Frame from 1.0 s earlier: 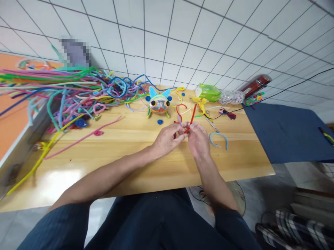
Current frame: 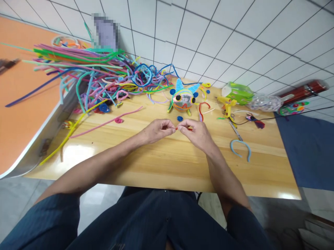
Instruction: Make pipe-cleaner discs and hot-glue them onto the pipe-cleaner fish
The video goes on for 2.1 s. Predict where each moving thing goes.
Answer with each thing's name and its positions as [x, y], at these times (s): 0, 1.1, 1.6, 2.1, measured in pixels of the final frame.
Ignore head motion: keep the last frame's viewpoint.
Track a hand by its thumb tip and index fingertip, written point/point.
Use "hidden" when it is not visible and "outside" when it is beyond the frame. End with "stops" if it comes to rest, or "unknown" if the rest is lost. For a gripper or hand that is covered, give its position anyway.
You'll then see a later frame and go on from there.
short red pipe cleaner: [184, 128] [169, 126] [167, 137] [171, 138]
left hand: [177, 132]/[172, 133] [166, 128]/[162, 129] [167, 123]/[164, 127] [168, 129]/[167, 127]
right hand: [179, 128]/[177, 130] [168, 126]/[168, 130] [165, 126]/[167, 131] [170, 130]/[169, 134]

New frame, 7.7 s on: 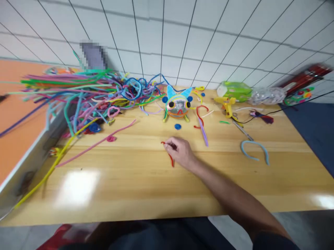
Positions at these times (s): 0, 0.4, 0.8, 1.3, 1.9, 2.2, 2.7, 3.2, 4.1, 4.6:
short red pipe cleaner: [170, 154] [169, 153] [167, 142] [171, 150] [174, 142] [174, 144] [176, 143] [178, 139] [174, 139] [178, 149]
right hand: [164, 145]/[165, 149] [163, 144]/[163, 146] [170, 143]/[169, 146] [172, 148]/[170, 151] [174, 144]/[175, 147] [172, 145]/[174, 148] [176, 144]/[175, 148] [179, 138]/[179, 142] [178, 141]/[178, 144] [173, 139]/[174, 143]

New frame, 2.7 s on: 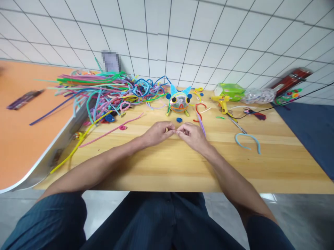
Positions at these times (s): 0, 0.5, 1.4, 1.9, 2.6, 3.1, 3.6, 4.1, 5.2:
left hand: [175, 132]/[173, 134] [182, 127]/[174, 129] [177, 129]/[177, 129] [175, 127]/[172, 130] [175, 127]/[175, 129] [177, 128]/[171, 128] [178, 125]/[174, 127] [174, 127]/[174, 129] [176, 126]/[172, 130]
right hand: [178, 132]/[178, 135] [180, 125]/[180, 129] [180, 130]/[180, 133] [175, 128]/[176, 132] stops

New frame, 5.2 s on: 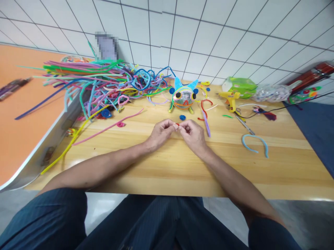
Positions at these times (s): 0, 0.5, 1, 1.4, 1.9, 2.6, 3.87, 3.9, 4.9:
short red pipe cleaner: [178, 125] [181, 129] [179, 126] [180, 130] [179, 119] [182, 112] [181, 110] [181, 110] [179, 114]
left hand: [179, 126]/[175, 130] [177, 127]/[176, 130] [179, 123]/[173, 126] [179, 130]/[178, 131] [184, 121]/[173, 123] [182, 112]/[179, 115] [182, 109]/[178, 113] [182, 109]/[178, 113] [179, 115]/[178, 117]
right hand: [180, 127]/[179, 129] [180, 128]/[180, 131] [176, 127]/[179, 129] [181, 130]/[181, 133] [180, 120]/[179, 122] [184, 111]/[183, 115] [183, 111]/[182, 115] [183, 112]/[182, 116] [181, 116]/[181, 119]

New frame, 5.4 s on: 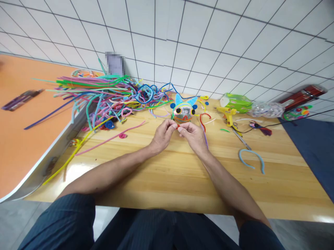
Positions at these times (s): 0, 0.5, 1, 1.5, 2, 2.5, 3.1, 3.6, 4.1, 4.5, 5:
left hand: [178, 124]/[175, 128] [179, 129]/[179, 132] [177, 125]/[176, 128] [179, 123]/[175, 128] [179, 125]/[175, 129] [183, 129]/[177, 129] [181, 128]/[176, 130] [183, 129]/[177, 132] [182, 130]/[178, 132] [181, 128]/[177, 131] [179, 130]/[177, 131]

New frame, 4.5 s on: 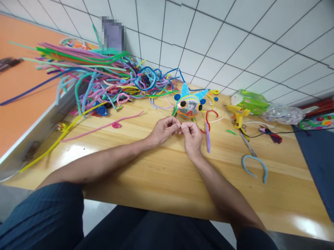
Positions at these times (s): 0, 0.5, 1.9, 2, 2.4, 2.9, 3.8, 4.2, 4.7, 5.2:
short red pipe cleaner: [181, 126] [181, 128] [184, 137] [184, 137] [182, 141] stops
left hand: [183, 126]/[178, 127] [180, 128]/[179, 128] [188, 142]/[180, 141] [188, 143]/[179, 142] [186, 146]/[179, 146] [182, 143]/[179, 142] [186, 140]/[180, 142] [186, 144]/[181, 145] [187, 146]/[180, 146] [184, 144]/[178, 146]
right hand: [183, 123]/[181, 127] [182, 128]/[180, 125] [186, 137]/[185, 140] [185, 138]/[185, 141] [186, 142]/[184, 145] [185, 140]/[181, 139] [185, 139]/[184, 135] [185, 140]/[184, 138] [185, 139]/[183, 135] [184, 140]/[182, 137]

